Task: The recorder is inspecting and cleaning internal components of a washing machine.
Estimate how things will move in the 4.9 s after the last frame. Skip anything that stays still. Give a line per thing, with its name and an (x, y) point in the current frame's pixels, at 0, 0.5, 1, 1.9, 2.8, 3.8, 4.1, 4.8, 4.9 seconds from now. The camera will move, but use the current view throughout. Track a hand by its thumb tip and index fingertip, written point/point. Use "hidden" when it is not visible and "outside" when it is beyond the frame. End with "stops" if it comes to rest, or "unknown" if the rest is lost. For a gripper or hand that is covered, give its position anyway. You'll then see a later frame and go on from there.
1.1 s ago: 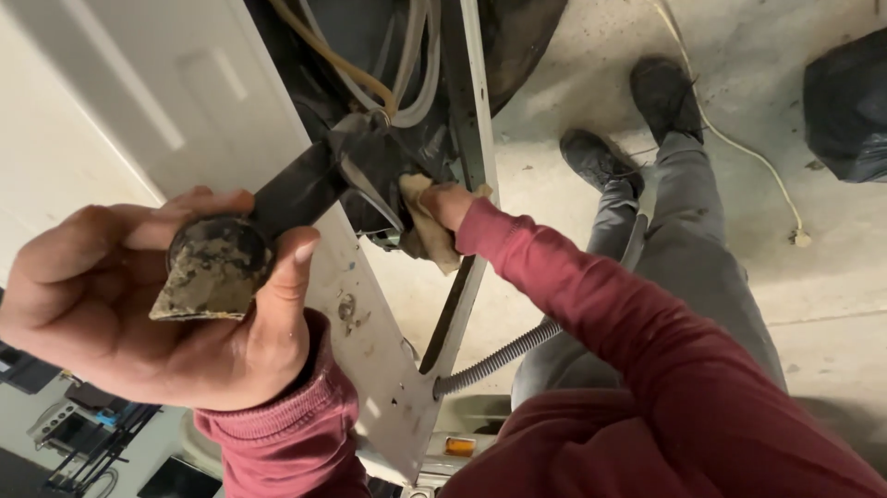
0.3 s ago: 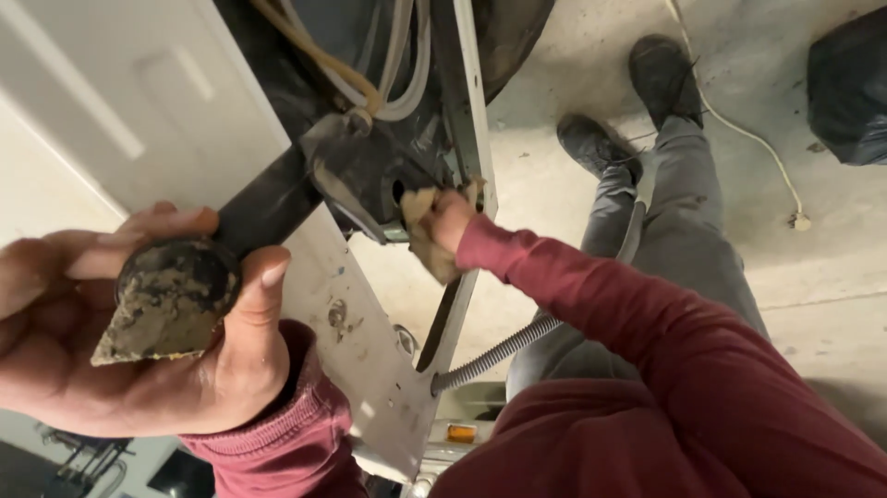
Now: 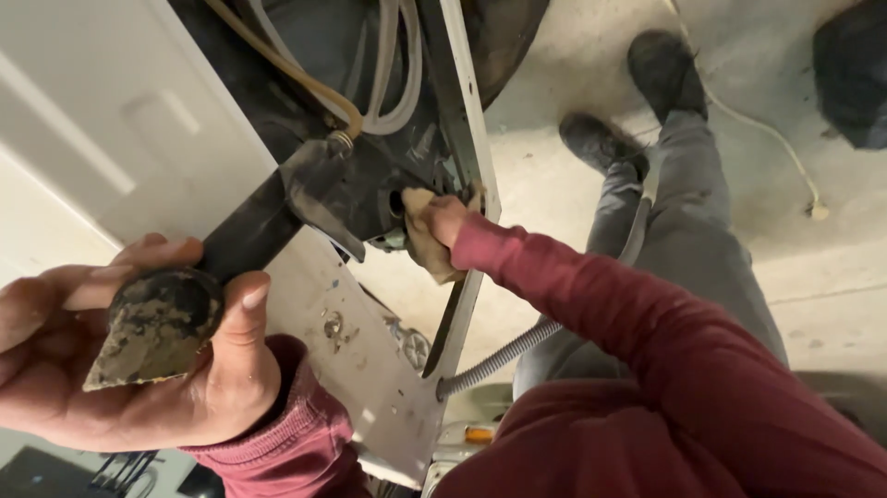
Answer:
black plastic pressure chamber with tan hose: (247, 238) (242, 238) (221, 245) (230, 240) (465, 167) hidden hidden hidden hidden
dirty beige rag: (427, 238) (425, 241) (425, 224) (432, 201) (466, 239) (697, 196) (743, 100) (485, 355) (316, 487)
left hand: (258, 292)/(38, 294) (257, 277)/(40, 282) (248, 283)/(30, 287) (240, 280)/(12, 290) (292, 284)/(155, 254) (96, 318)/(27, 307) (203, 359)/(110, 351) (360, 425)/(271, 380) (314, 467)/(222, 472)
right hand: (423, 218)/(418, 221) (418, 222)/(414, 231) (424, 210)/(427, 211) (432, 207)/(427, 179) (460, 208)/(451, 208) (686, 175)/(679, 137) (794, 109)/(781, 56) (502, 369)/(478, 300) outside/(361, 458)

